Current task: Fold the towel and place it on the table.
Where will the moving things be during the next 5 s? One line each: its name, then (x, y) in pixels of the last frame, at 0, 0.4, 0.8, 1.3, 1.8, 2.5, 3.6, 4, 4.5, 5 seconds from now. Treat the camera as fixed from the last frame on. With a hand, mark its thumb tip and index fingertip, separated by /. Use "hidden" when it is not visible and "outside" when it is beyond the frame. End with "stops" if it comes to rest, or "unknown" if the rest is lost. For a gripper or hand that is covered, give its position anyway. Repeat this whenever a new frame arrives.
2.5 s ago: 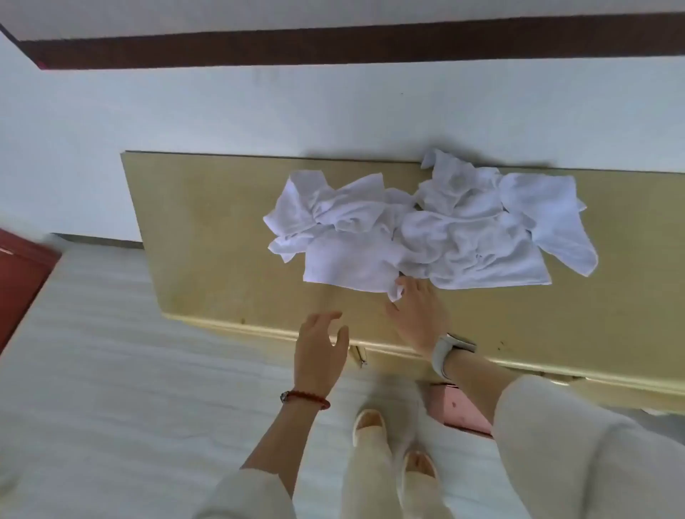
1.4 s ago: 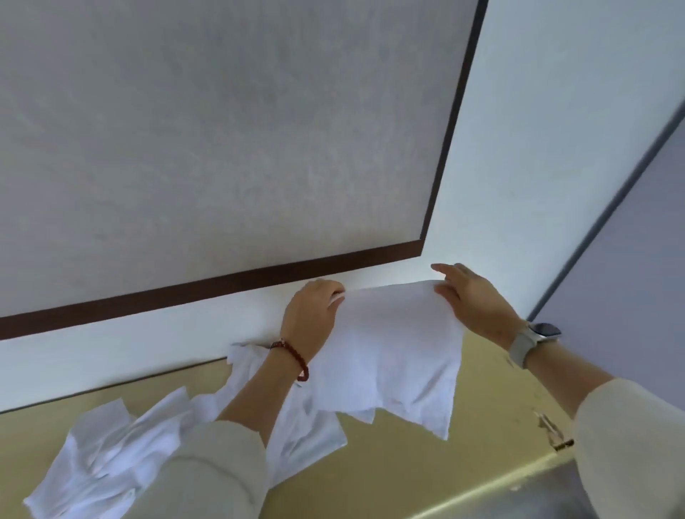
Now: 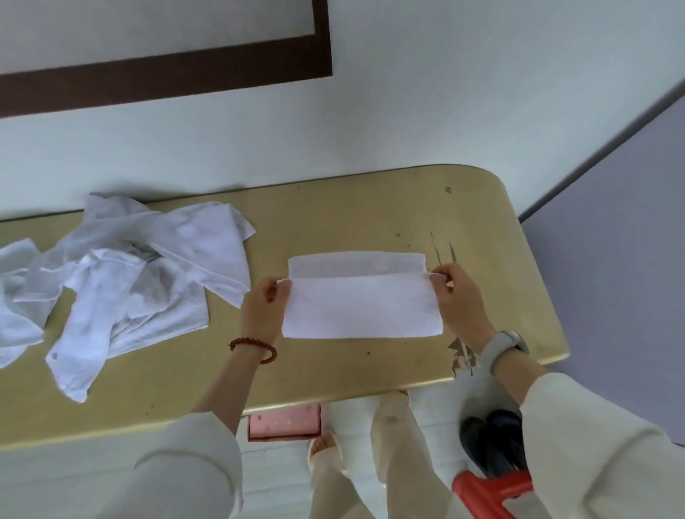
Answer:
white towel with small printed logo: (361, 300) (362, 287) (368, 289) (366, 291) (365, 289) (368, 287) (344, 276) (342, 277) (339, 271) (335, 268)
left hand: (285, 281)/(290, 283) (290, 250)/(294, 254) (296, 269)/(292, 269) (338, 264)/(338, 266) (332, 257)/(337, 260) (350, 284)/(341, 263) (359, 311)/(344, 288) (376, 341)/(365, 332) (352, 339)/(359, 322) (352, 332)/(356, 321)
right hand: (437, 273)/(430, 275) (428, 252)/(422, 253) (428, 243)/(427, 238) (377, 258)/(374, 256) (377, 244)/(374, 253) (378, 275)/(373, 257) (409, 308)/(398, 291) (411, 306)/(412, 308) (407, 309)/(408, 310) (386, 323)/(392, 306)

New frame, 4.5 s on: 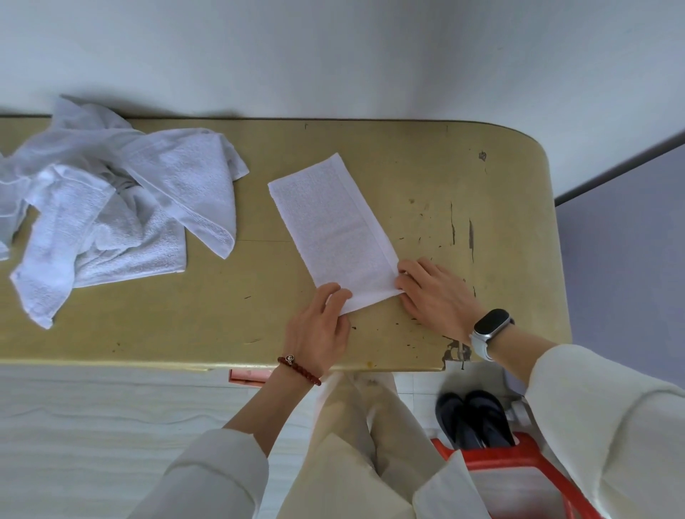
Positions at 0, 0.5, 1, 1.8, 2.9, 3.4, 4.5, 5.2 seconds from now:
white towel with small printed logo: (336, 233) (333, 229) (325, 213) (329, 226) (321, 204) (316, 195) (320, 199) outside
left hand: (339, 311)/(349, 295) (339, 304)/(345, 294) (317, 247)/(311, 247) (323, 279)/(326, 280) (286, 179)/(287, 186) (292, 204)/(300, 184) (284, 218)/(284, 214) outside
right hand: (406, 287)/(407, 289) (379, 300)/(390, 282) (382, 257)/(374, 250) (383, 276)/(384, 277) (338, 157)/(335, 160) (346, 185)/(333, 165) (360, 188)/(362, 194) outside

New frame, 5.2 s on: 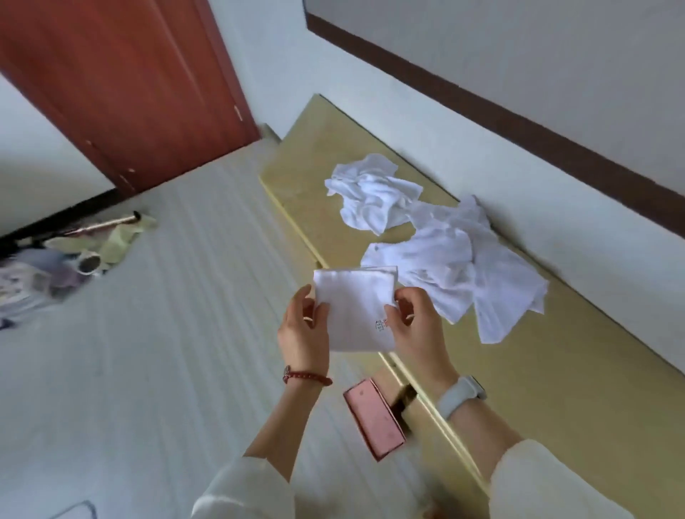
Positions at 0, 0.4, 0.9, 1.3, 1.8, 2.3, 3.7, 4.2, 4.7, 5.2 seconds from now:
white towel with small printed logo: (355, 309) outside outside outside outside outside outside hidden hidden hidden
left hand: (320, 302)/(308, 286) outside outside outside outside outside outside outside outside outside
right hand: (389, 306)/(393, 302) (4, 323)/(2, 318) outside outside outside outside outside outside outside outside

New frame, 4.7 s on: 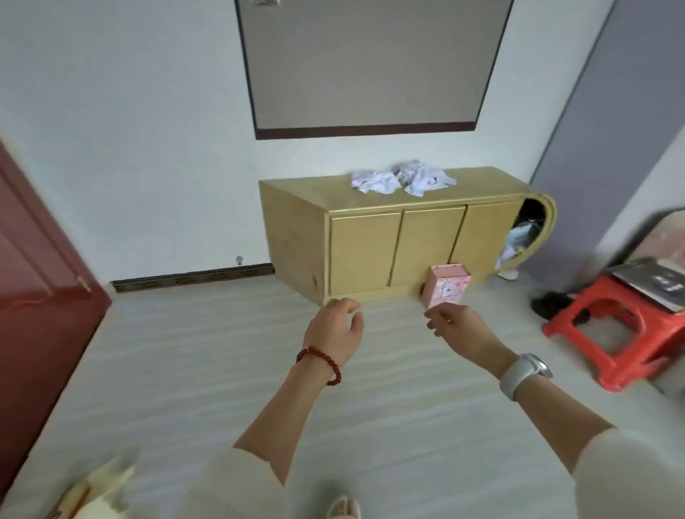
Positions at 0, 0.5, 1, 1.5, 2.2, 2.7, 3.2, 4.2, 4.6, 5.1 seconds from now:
plain white towel: (418, 182) (418, 182) (418, 182) (420, 179) (429, 162) (484, 144) (499, 139) (492, 181) stops
left hand: (357, 311)/(357, 303) (423, 202)/(424, 203) (430, 184)/(430, 186) (426, 190)/(419, 189) (422, 149)/(424, 151) (473, 125)/(473, 125) (483, 133)/(483, 134) (470, 174)/(469, 175) (467, 177)/(465, 179) (477, 176)/(475, 180)
right hand: (434, 315)/(423, 317) (469, 213)/(460, 215) (466, 183)/(460, 184) (451, 181)/(447, 181) (432, 161)/(432, 164) (500, 126)/(499, 128) (522, 136)/(520, 135) (507, 172)/(505, 174) (504, 178)/(502, 179) (490, 175)/(487, 180)

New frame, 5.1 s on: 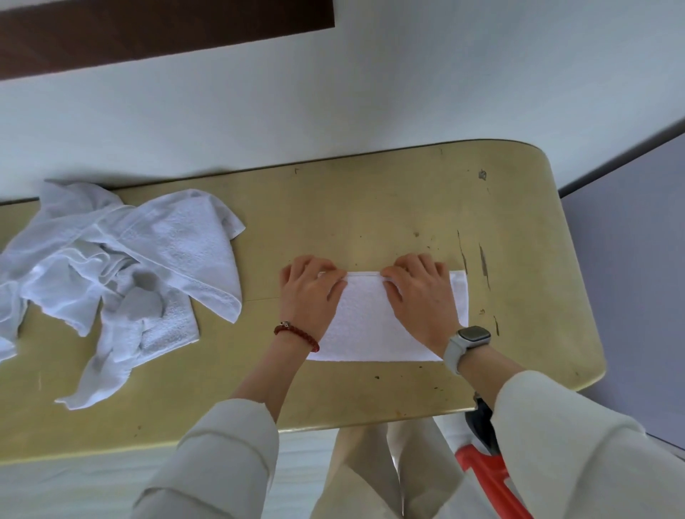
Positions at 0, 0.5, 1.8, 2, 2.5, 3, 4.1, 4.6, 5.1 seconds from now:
plain white towel: (370, 316) (368, 314) (354, 286) (359, 291) (358, 287) (356, 284) (353, 275) (350, 270) (346, 270)
left hand: (340, 276)/(339, 276) (336, 268)/(340, 276) (346, 293)/(340, 259) (346, 294)/(341, 259) (346, 329)/(348, 318) (373, 374)/(348, 364) (310, 248)/(310, 264) (311, 235)/(303, 249) (325, 276)/(328, 256)
right hand: (393, 277)/(389, 278) (390, 265)/(385, 275) (368, 309)/(370, 275) (382, 324)/(376, 289) (424, 357)/(418, 347) (429, 342)/(423, 347) (383, 234)/(388, 236) (380, 230)/(388, 232) (359, 274)/(353, 245)

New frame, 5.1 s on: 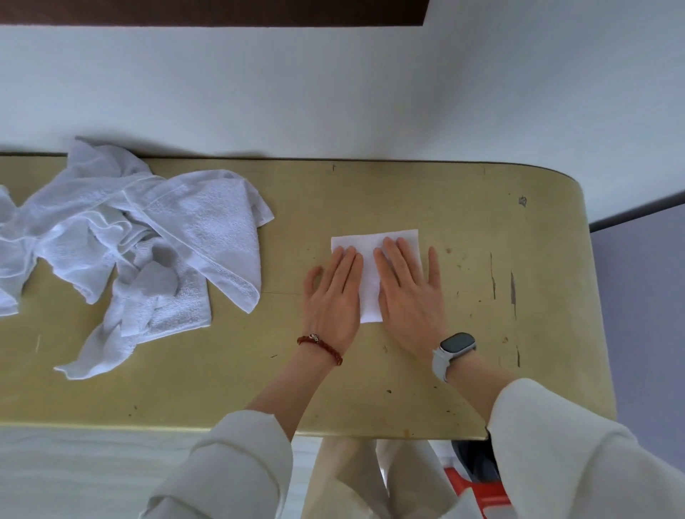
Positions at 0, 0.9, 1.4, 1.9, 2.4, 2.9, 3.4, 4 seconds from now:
plain white towel: (371, 276) (376, 276) (378, 276) (327, 352) outside hidden hidden hidden
left hand: (350, 280)/(354, 260) (326, 267)/(329, 271) (340, 264)/(338, 267) (271, 358)/(287, 367) outside unknown
right hand: (385, 283)/(382, 252) (417, 262)/(422, 265) (415, 264)/(419, 260) (373, 323)/(367, 316) outside unknown

